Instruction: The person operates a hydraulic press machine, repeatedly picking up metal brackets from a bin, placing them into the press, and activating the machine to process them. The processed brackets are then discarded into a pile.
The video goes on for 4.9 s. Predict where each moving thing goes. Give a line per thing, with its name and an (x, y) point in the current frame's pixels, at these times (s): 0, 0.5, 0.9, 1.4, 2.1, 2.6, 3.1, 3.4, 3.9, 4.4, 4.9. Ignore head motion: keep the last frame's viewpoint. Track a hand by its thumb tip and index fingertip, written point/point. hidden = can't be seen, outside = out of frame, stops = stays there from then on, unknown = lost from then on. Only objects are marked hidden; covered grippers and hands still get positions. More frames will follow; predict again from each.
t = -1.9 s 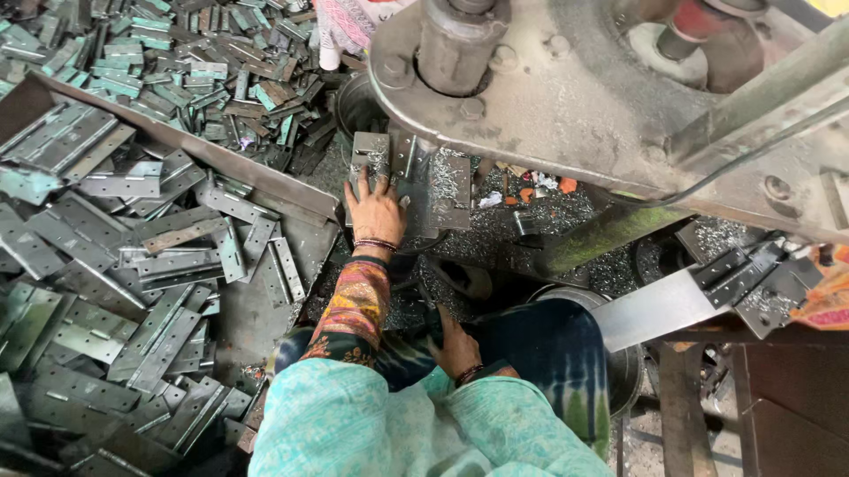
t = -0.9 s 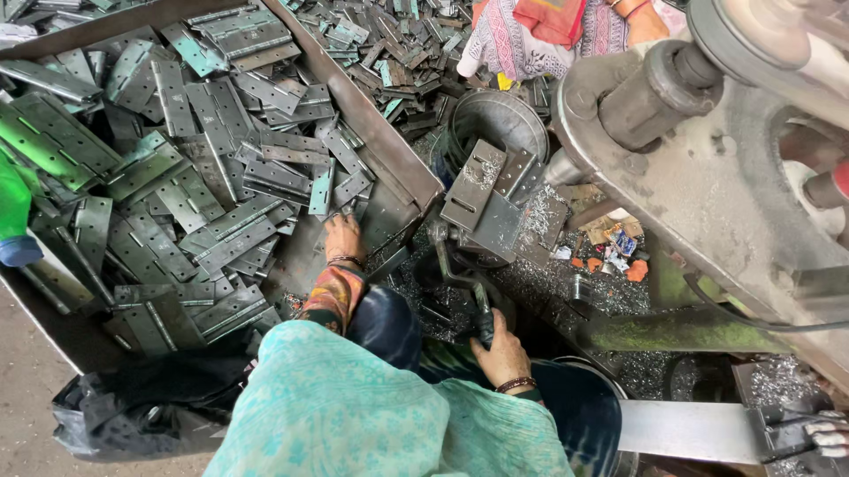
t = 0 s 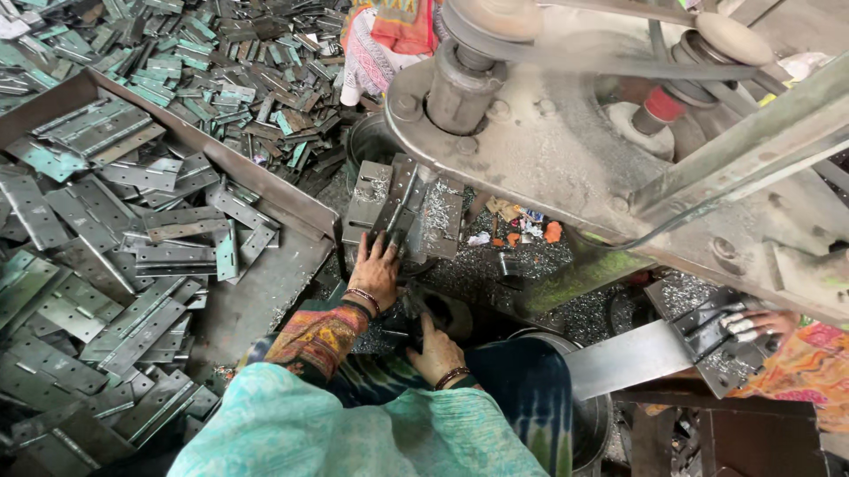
steel hinge: (395, 209) (408, 203) (413, 203) (421, 196) (413, 214) (418, 203) (410, 203) (416, 193) (406, 188) (403, 203) (393, 239)
bent metal lever with black grip: (418, 322) (418, 321) (419, 325) (423, 331) (418, 340) (418, 340) (412, 336) (413, 341) (416, 311) (412, 324) (411, 324)
left hand: (400, 287)/(400, 252) (394, 266)/(417, 247) (403, 254)/(420, 242) (406, 243)/(405, 233) (401, 238)/(398, 230) (405, 229)/(408, 216) (400, 225)/(400, 213) (403, 220)/(401, 216) (393, 245)/(386, 239) (402, 229)/(395, 222) (379, 280)/(377, 267)

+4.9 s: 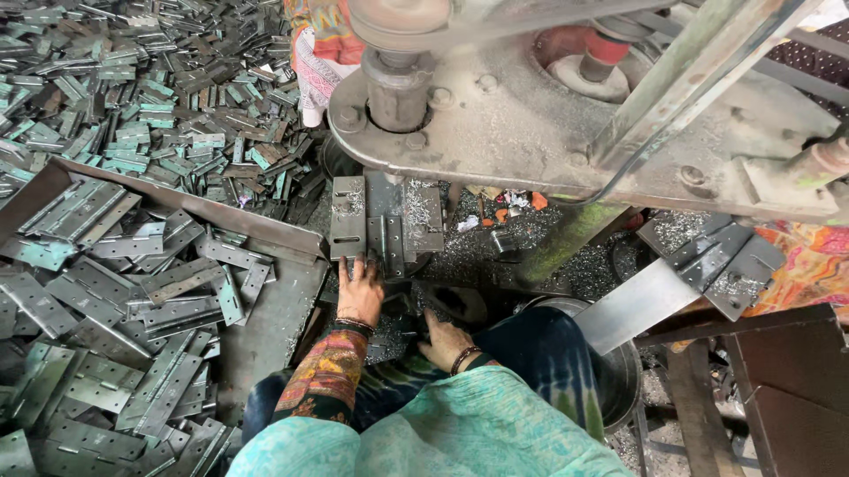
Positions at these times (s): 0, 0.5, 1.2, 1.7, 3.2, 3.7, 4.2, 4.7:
steel hinge: (385, 244) (397, 257) (384, 238) (390, 232) (390, 195) (393, 201) (391, 188) (388, 189)
bent metal lever with black grip: (419, 322) (419, 308) (419, 313) (419, 317) (425, 319) (431, 334) (433, 332) (441, 315)
left hand: (379, 287)/(375, 275) (371, 262)/(366, 252) (393, 281)/(384, 244) (398, 274)/(384, 245) (385, 228)/(385, 223) (389, 238)/(388, 227) (395, 226)/(384, 220) (278, 297)/(265, 285)
right hand: (422, 345)/(429, 305) (421, 294)/(430, 268) (413, 283)/(402, 259) (422, 337)/(423, 301) (430, 347)/(434, 305) (430, 353)/(438, 307) (428, 350)/(436, 312) (438, 340)/(441, 300)

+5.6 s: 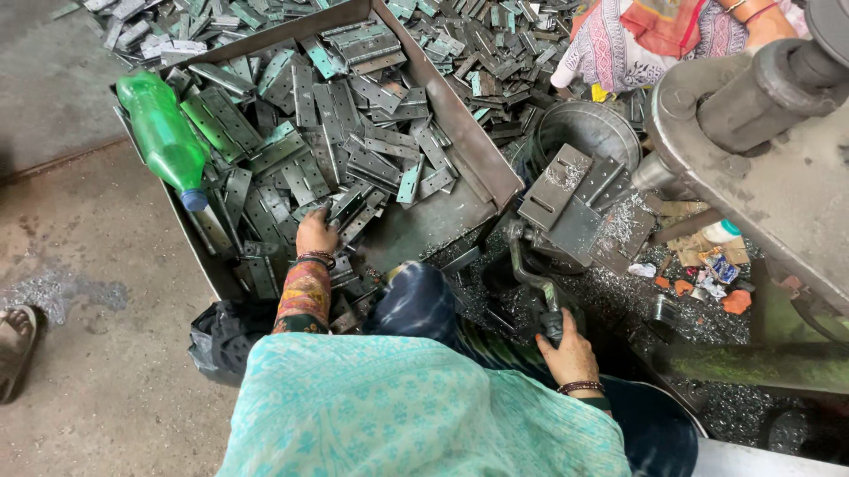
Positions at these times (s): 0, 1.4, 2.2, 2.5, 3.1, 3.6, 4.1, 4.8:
steel hinge: (348, 209) (574, 235) (580, 198) (585, 198) (589, 193) (589, 190) (589, 196) (596, 184)
bent metal lever with black grip: (552, 322) (540, 314) (544, 310) (546, 309) (545, 307) (539, 316) stops
left hand: (336, 224)/(329, 206) (551, 278)/(564, 254) (548, 243)/(552, 232) (551, 239)/(559, 233) (553, 233)/(552, 223) (561, 221)/(563, 214) (561, 218)/(566, 211) (568, 221)/(564, 210)
right hand: (538, 337)/(566, 307) (528, 330)/(560, 301) (531, 328)/(565, 296) (533, 329)/(564, 300) (531, 328)/(565, 301) (522, 337)/(555, 307) stops

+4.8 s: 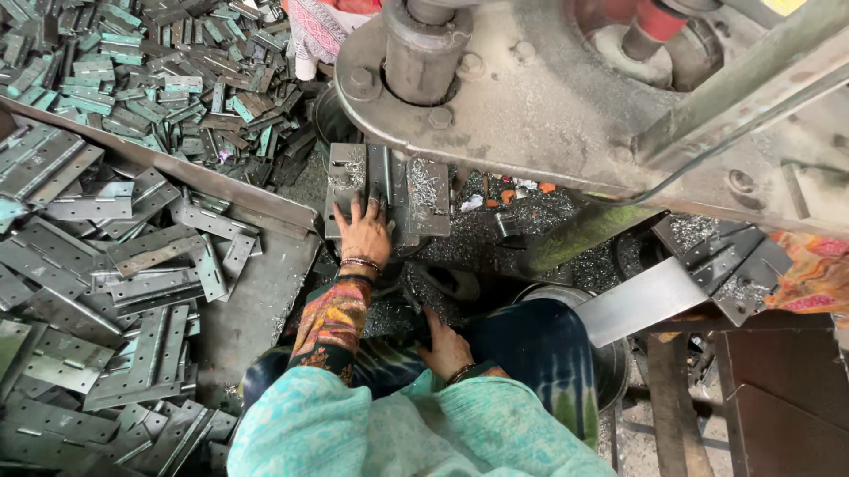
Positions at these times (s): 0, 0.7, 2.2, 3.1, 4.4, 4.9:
steel hinge: (387, 180) (387, 183) (382, 189) (380, 191) (403, 243) (385, 234)
left hand: (388, 226)/(380, 216) (390, 230)/(380, 211) (380, 213)/(373, 205) (379, 220)/(370, 218) (362, 238)/(362, 228) (387, 284)/(377, 250)
right hand: (417, 353)/(428, 311) (419, 350)/(428, 309) (415, 349)/(425, 304) (418, 356)/(426, 310) (428, 257)/(430, 247) (400, 287)/(389, 256)

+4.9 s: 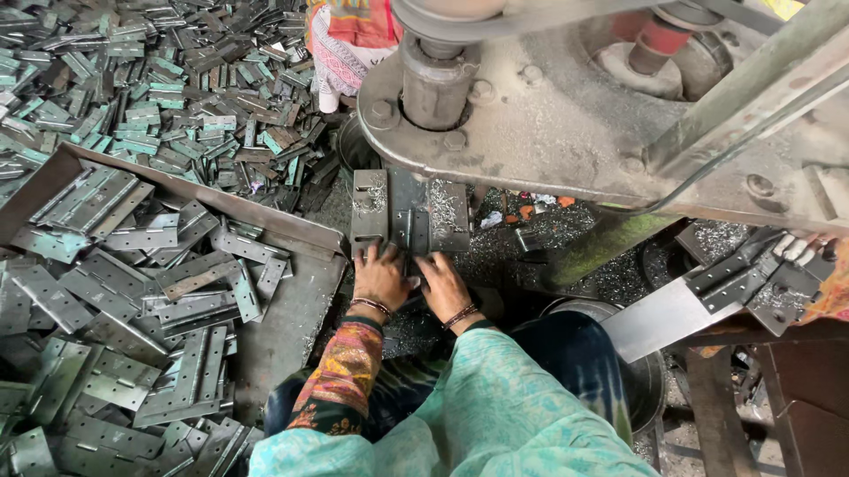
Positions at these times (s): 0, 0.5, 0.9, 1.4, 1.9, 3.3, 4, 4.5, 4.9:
steel hinge: (410, 235) (411, 218) (410, 212) (411, 203) (413, 193) (408, 183) (408, 183) (408, 183) hidden
steel hinge: (199, 367) (199, 367) (199, 367) (199, 367) (199, 367) (203, 367) (276, 314) (407, 236) (406, 202)
left hand: (412, 283)/(402, 251) (407, 259)/(404, 238) (402, 251)/(401, 245) (404, 243)/(403, 234) (409, 226)/(408, 210) (262, 323)/(245, 311) (279, 320)/(269, 308) (417, 281)/(412, 249) (410, 252)/(412, 239)
right hand: (424, 285)/(414, 256) (448, 363)/(456, 315) (445, 349)/(456, 307) (443, 361)/(455, 320) (440, 356)/(452, 318) (451, 345)/(455, 302) (449, 350)/(454, 306) stops

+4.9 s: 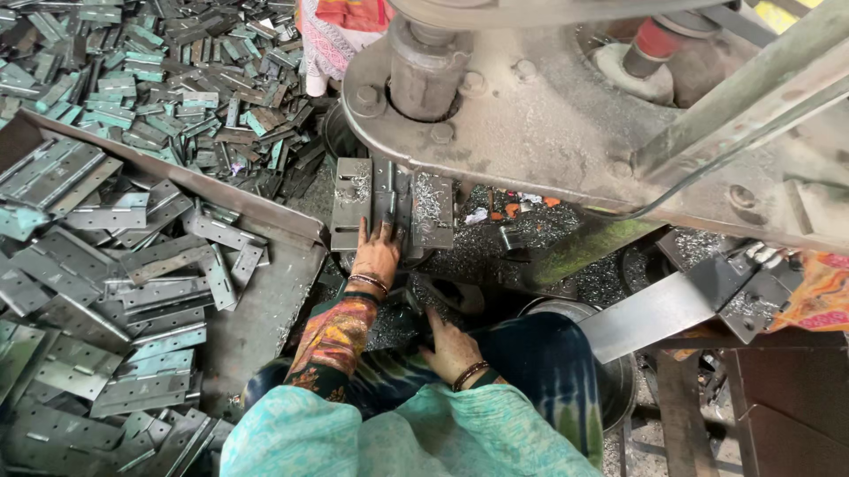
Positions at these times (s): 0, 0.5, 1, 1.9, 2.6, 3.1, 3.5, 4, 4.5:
steel hinge: (391, 196) (396, 191) (396, 202) (399, 184) (388, 182) (389, 235) (394, 258) (395, 247) (391, 212)
left hand: (394, 247)/(397, 234) (396, 244)/(391, 235) (394, 230)/(389, 220) (393, 220)/(391, 204) (391, 216)/(383, 202) (380, 271)/(381, 258) (372, 255)/(367, 242) (369, 242)/(360, 218) (385, 249)/(386, 232)
right hand: (424, 351)/(433, 306) (426, 347)/(438, 304) (420, 350)/(432, 311) (427, 346)/(437, 298) (420, 349)/(431, 305) (423, 351)/(432, 307) (422, 306)/(436, 272) (426, 276)/(422, 247) (422, 345)/(428, 299)

